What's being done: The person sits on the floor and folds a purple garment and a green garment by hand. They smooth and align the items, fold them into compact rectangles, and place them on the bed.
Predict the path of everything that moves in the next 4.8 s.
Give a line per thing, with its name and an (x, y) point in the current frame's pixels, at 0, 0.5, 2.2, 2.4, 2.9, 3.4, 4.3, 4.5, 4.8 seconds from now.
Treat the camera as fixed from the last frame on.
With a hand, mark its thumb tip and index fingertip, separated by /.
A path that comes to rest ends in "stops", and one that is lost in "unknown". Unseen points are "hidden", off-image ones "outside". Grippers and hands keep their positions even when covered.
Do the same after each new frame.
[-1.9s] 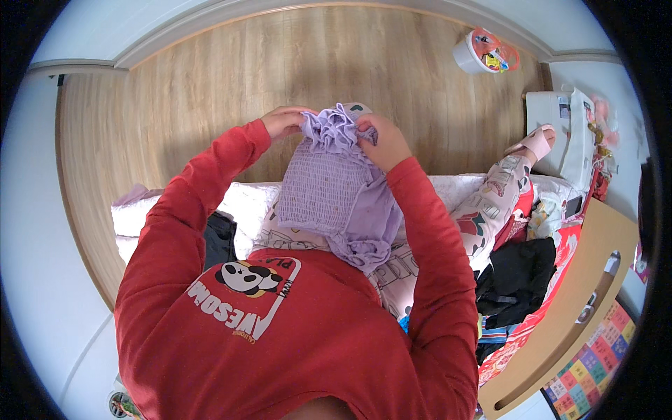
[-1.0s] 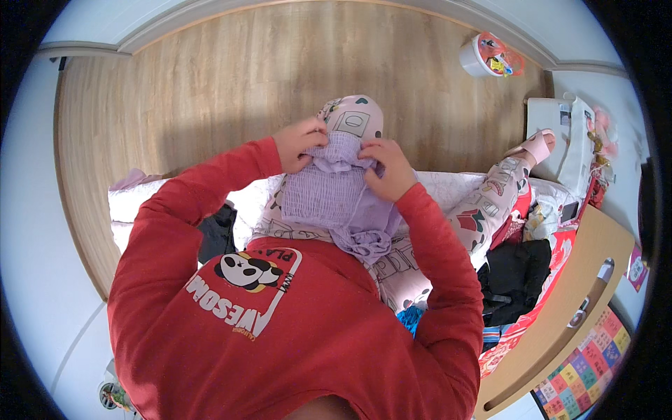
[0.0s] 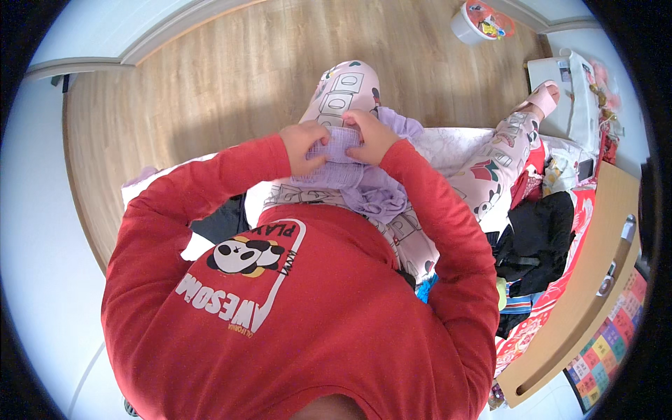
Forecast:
purple smocked garment: (352, 168) (372, 157) hidden (312, 162) (349, 140) (325, 149) (318, 155) stops
left hand: (319, 154)/(321, 138) (307, 181)/(314, 158) unknown
right hand: (348, 147)/(345, 128) (342, 170)/(338, 163) (374, 107)/(344, 104) (365, 106)/(314, 102) (413, 122)/(408, 103) (369, 146)/(362, 136) (345, 149)/(349, 128) (349, 144)/(354, 122) (352, 156)/(351, 140)

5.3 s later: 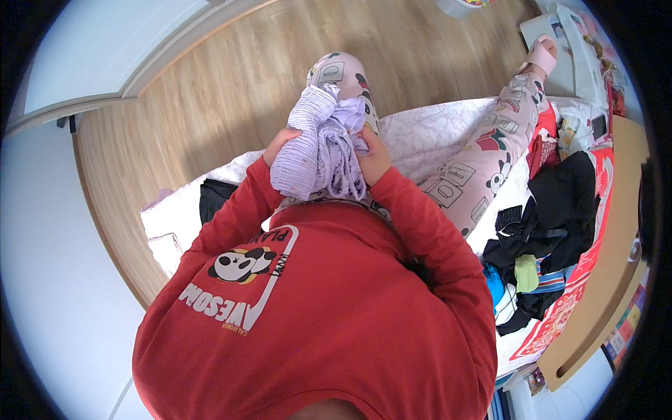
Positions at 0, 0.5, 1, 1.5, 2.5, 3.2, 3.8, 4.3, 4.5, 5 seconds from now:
purple smocked garment: (320, 144) (326, 141) (321, 140) (330, 134) (328, 130) (343, 138) (339, 168) (332, 171) (333, 173) (338, 166)
left hand: (298, 129)/(321, 129) (305, 133)/(327, 130) (288, 125)/(317, 123) (304, 139)/(323, 137) (324, 152)/(327, 137) (314, 178)/(317, 160) (319, 188)/(324, 179) stops
right hand: (342, 149)/(347, 127) (335, 151)/(346, 123) (335, 146)/(334, 124) (359, 135)/(360, 116) (329, 167)/(322, 143) (334, 185)/(323, 176) (362, 159)/(361, 149) (361, 193)/(350, 194) (368, 173)/(355, 179) (366, 138)/(365, 135)

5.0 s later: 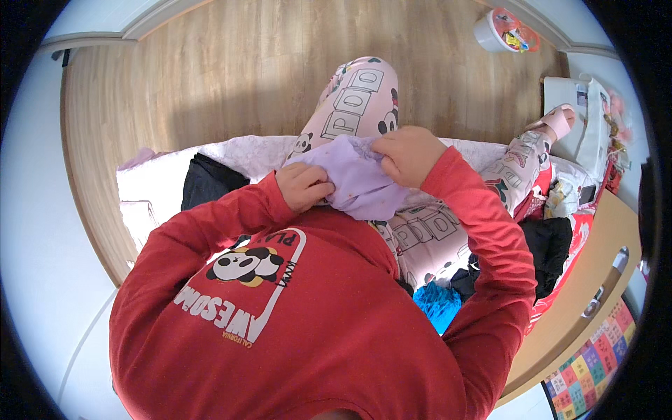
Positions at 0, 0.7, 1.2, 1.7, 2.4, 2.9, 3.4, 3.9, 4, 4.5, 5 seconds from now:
purple smocked garment: (352, 178) (355, 193) (343, 179) (338, 169) (439, 111) (444, 73) (456, 117) (426, 155) (426, 153) (448, 154) (439, 165)
left hand: (321, 194)/(328, 190) (319, 205)/(342, 208) (322, 195)/(327, 189) (339, 198)/(327, 173) (404, 80)/(408, 75) (428, 109)/(414, 79) (389, 102)/(391, 76) (382, 101)/(386, 88) (363, 99)/(367, 90) (386, 133)/(407, 139) (412, 140)/(425, 121)
right hand: (388, 160)/(386, 155) (383, 191)/(389, 171) (350, 207)/(371, 168) (342, 184)/(363, 151) (431, 137)/(484, 119) (454, 112)/(483, 107) (448, 160)/(498, 153) (437, 191)/(477, 179) (442, 195)/(484, 182) (468, 184)/(485, 160) (463, 201)/(441, 183)

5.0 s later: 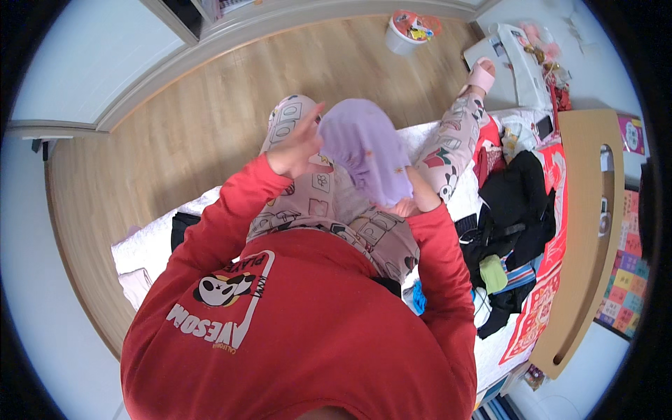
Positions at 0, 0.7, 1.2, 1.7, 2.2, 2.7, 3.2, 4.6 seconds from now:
purple smocked garment: (364, 150) (426, 199) (439, 198) (427, 203) (428, 200) (411, 195) (439, 203) (443, 113)
left hand: (322, 132)/(333, 117) (412, 189)/(402, 160) (424, 211)/(427, 163) (421, 215)/(415, 175) (425, 212)/(420, 166) (417, 216)/(420, 187) (425, 215)/(427, 189) (358, 77)/(376, 63)
right hand: (398, 169)/(375, 166) (451, 216)/(458, 208) (450, 224)/(458, 203) (452, 226)/(453, 215) (441, 222)/(446, 217) (412, 209)/(421, 197) (457, 221)/(450, 220) (526, 153)/(516, 135)

